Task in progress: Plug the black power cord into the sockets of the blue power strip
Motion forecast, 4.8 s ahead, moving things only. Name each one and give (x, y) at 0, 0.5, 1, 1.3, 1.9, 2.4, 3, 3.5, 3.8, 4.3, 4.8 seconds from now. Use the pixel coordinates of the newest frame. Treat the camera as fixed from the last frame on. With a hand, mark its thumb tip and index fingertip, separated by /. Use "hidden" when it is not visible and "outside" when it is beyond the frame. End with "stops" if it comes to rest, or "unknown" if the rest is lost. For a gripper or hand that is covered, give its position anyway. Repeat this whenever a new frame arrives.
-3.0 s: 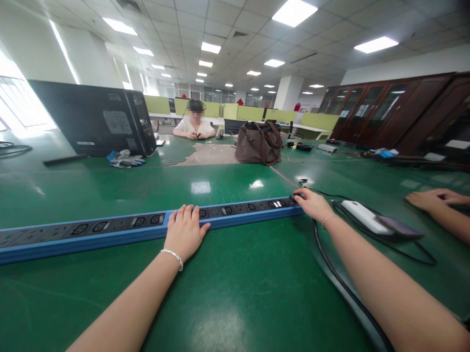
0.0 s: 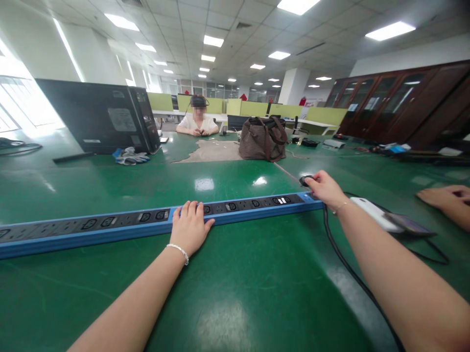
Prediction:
black power cord with plug: (294, 194) (288, 193) (271, 198) (270, 198) (269, 199) (268, 201) (269, 200) (270, 199) (281, 186) (241, 195) (224, 203)

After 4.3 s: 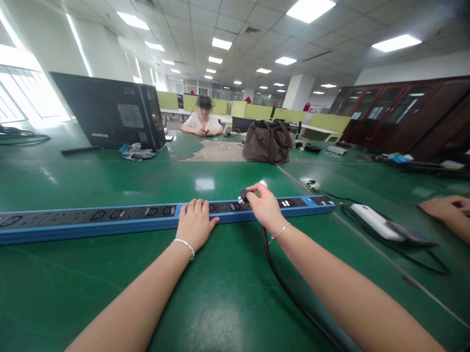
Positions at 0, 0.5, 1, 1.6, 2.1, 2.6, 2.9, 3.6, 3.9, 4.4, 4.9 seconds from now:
black power cord with plug: (246, 196) (228, 202) (225, 201) (224, 202) (224, 202) (226, 206) (225, 207) (224, 205) (225, 205) (222, 196) (217, 196)
left hand: (216, 218)/(208, 203) (216, 217)/(208, 202) (215, 217)/(208, 203) (215, 217)/(208, 203) (215, 218)/(208, 203) (217, 216)/(209, 203) (218, 214)/(214, 200) (222, 209)/(222, 203) (222, 209)/(222, 203) (219, 200)/(223, 194) (211, 198)/(217, 190)
right hand: (247, 194)/(245, 193) (227, 200)/(226, 199) (223, 203)/(223, 198) (222, 204)/(223, 199) (223, 205)/(222, 203) (235, 200)/(229, 200) (233, 211)/(224, 200) (229, 210)/(223, 201) (228, 211)/(222, 201) (228, 200)/(222, 192) (220, 199)/(216, 189)

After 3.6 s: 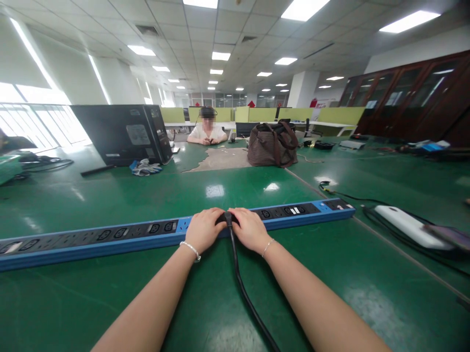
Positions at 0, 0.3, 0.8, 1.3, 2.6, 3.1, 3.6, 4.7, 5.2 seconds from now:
black power cord with plug: (228, 217) (228, 216) (225, 208) (218, 208) (183, 223) stops
left hand: (225, 222)/(225, 215) (225, 221)/(226, 215) (222, 212)/(225, 205) (212, 211)/(218, 202) (179, 227)/(187, 217) (180, 226)/(187, 218) (181, 227)/(187, 218) (184, 228)/(188, 219) (188, 228)/(191, 217)
right hand: (233, 222)/(227, 212) (232, 223)/(226, 213) (230, 212)/(224, 203) (221, 212)/(217, 201) (190, 225)/(185, 222) (189, 226)/(185, 223) (188, 228)/(184, 221) (194, 222)/(184, 219) (202, 218)/(201, 217)

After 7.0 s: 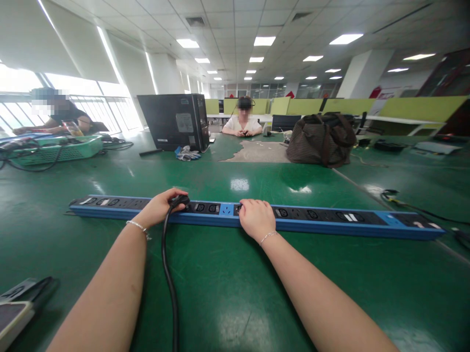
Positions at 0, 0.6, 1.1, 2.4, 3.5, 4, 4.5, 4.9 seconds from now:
black power cord with plug: (178, 200) (179, 203) (181, 206) (179, 206) (184, 204) (172, 190) (130, 191) (112, 197)
left hand: (188, 206)/(186, 196) (188, 210)/(187, 200) (188, 211)/(190, 200) (176, 198)/(180, 196) (187, 203)/(184, 204) (171, 190)/(165, 190) (131, 190)/(125, 192) (111, 196)/(104, 199)

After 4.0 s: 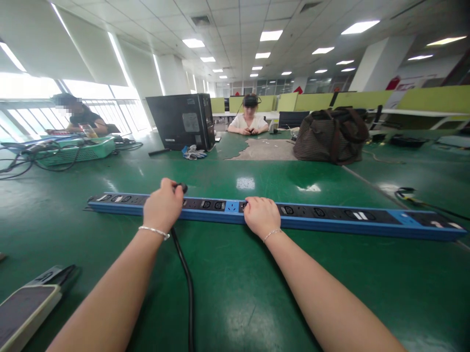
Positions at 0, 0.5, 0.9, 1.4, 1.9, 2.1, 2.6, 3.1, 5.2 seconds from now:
black power cord with plug: (180, 188) (141, 189) (125, 195) (131, 196) (131, 197) (132, 198) (135, 199) (136, 198) (131, 194)
left hand: (179, 188)/(173, 188) (143, 188)/(137, 190) (124, 194)/(118, 197) (132, 194)/(125, 197) (134, 195)/(127, 200) (134, 196)/(128, 200) (132, 198)/(130, 199) (135, 197)/(133, 199) (130, 194)/(128, 200)

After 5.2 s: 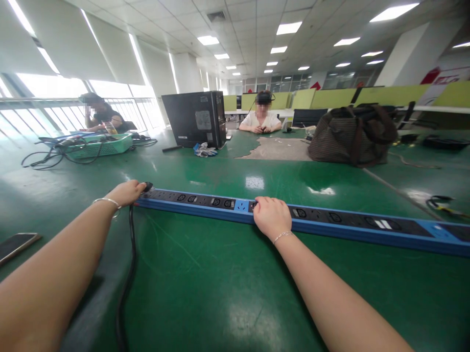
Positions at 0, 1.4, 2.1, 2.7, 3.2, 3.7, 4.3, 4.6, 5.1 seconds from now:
black power cord with plug: (145, 187) (201, 198) stops
left hand: (145, 187)/(143, 193) (204, 200)/(198, 203) (205, 199)/(199, 202) (207, 196)/(195, 199) (206, 197)/(197, 199) (205, 198)/(198, 201) stops

